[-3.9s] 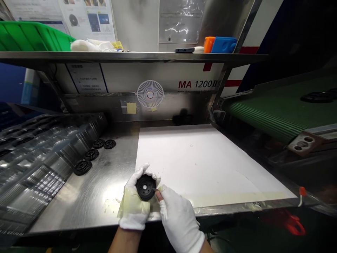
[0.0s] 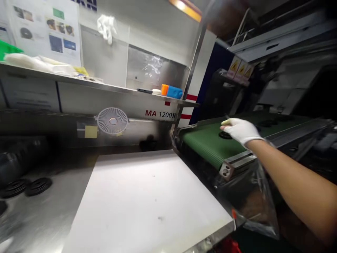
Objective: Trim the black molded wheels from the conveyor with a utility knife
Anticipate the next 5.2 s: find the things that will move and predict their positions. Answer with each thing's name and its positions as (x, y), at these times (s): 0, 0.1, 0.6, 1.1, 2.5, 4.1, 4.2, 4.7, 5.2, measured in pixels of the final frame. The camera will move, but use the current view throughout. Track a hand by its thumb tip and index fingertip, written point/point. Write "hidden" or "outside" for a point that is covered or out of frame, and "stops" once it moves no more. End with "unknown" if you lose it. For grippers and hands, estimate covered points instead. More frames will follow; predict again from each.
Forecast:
utility knife: (227, 118) (222, 123) (221, 124) (123, 218) outside outside outside outside outside
black molded wheel: (225, 135) (227, 135) (193, 171) (124, 246) outside hidden outside outside outside
right hand: (224, 123)/(224, 125) (222, 124)/(222, 127) (219, 129)/(222, 128) (134, 230)/(129, 230) outside outside outside outside outside

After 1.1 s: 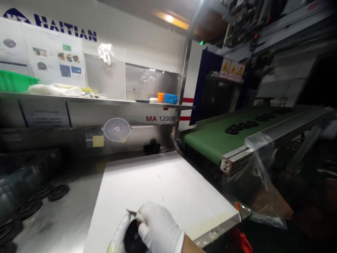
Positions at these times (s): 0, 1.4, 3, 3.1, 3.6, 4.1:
utility knife: (133, 212) (127, 249) outside (122, 252) (119, 252) outside
black molded wheel: (135, 238) (109, 252) hidden (103, 245) (105, 252) (108, 246)
left hand: (135, 212)/(138, 207) (110, 227)/(115, 215) unknown
right hand: (143, 222)/(139, 223) outside outside outside outside outside

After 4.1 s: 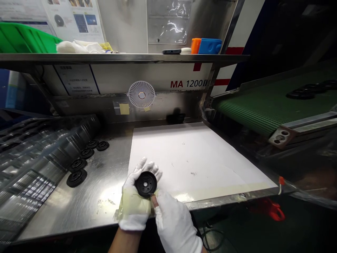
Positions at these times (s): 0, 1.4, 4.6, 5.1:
utility knife: (152, 195) (156, 196) (182, 191) (226, 194)
black molded wheel: (145, 184) (147, 187) (147, 191) (150, 194)
left hand: (142, 170)/(143, 160) (145, 170)/(146, 164) (143, 176)/(147, 169) (147, 181)/(158, 180)
right hand: (159, 198)/(156, 203) (161, 199)/(159, 203) (186, 195)/(178, 181) (202, 188)/(194, 172)

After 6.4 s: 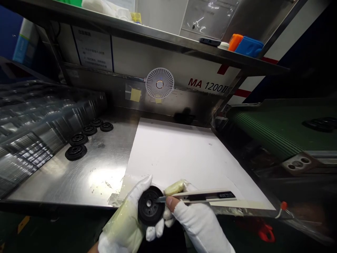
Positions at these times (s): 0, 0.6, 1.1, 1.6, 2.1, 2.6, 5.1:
utility knife: (199, 197) (197, 197) (195, 196) (195, 197) (197, 199) (204, 194) (324, 107)
black molded wheel: (151, 204) (151, 206) (151, 204) (151, 206) (151, 206) (157, 199) hidden
left hand: (149, 180)/(171, 208) (151, 181)/(169, 217) (151, 180)/(170, 214) (151, 181)/(170, 217) (151, 181)/(169, 215) (157, 186)/(169, 189) unknown
right hand: (167, 194)/(165, 202) (167, 195)/(170, 201) (169, 194)/(167, 199) (168, 195)/(165, 202) (168, 195)/(166, 201) (183, 186)/(179, 202) (327, 107)/(332, 106)

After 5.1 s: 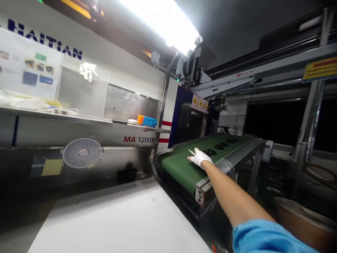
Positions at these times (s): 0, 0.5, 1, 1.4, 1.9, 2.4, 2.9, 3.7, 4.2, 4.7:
utility knife: (192, 153) (173, 159) outside outside outside outside outside outside outside outside
black molded wheel: hidden (173, 169) outside hidden hidden outside hidden hidden hidden hidden
right hand: (192, 152)/(194, 151) (175, 167)/(176, 166) outside outside outside outside outside outside outside outside

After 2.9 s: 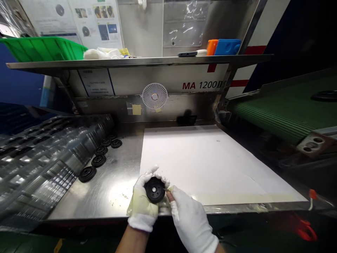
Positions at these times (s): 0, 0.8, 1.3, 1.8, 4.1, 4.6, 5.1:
utility knife: (167, 190) (159, 195) (162, 196) (165, 194) (314, 87) (205, 135) (178, 184)
black molded wheel: (154, 190) (152, 186) (154, 188) (153, 190) hidden hidden (103, 171)
black molded wheel: (325, 97) (325, 97) (325, 97) (325, 97) hidden (197, 153) (157, 186)
right hand: (171, 197)/(169, 199) (164, 199)/(163, 204) (167, 200)/(165, 205) (169, 198)/(167, 203) (310, 94)/(320, 91) (210, 144)/(209, 143) (183, 186)/(179, 189)

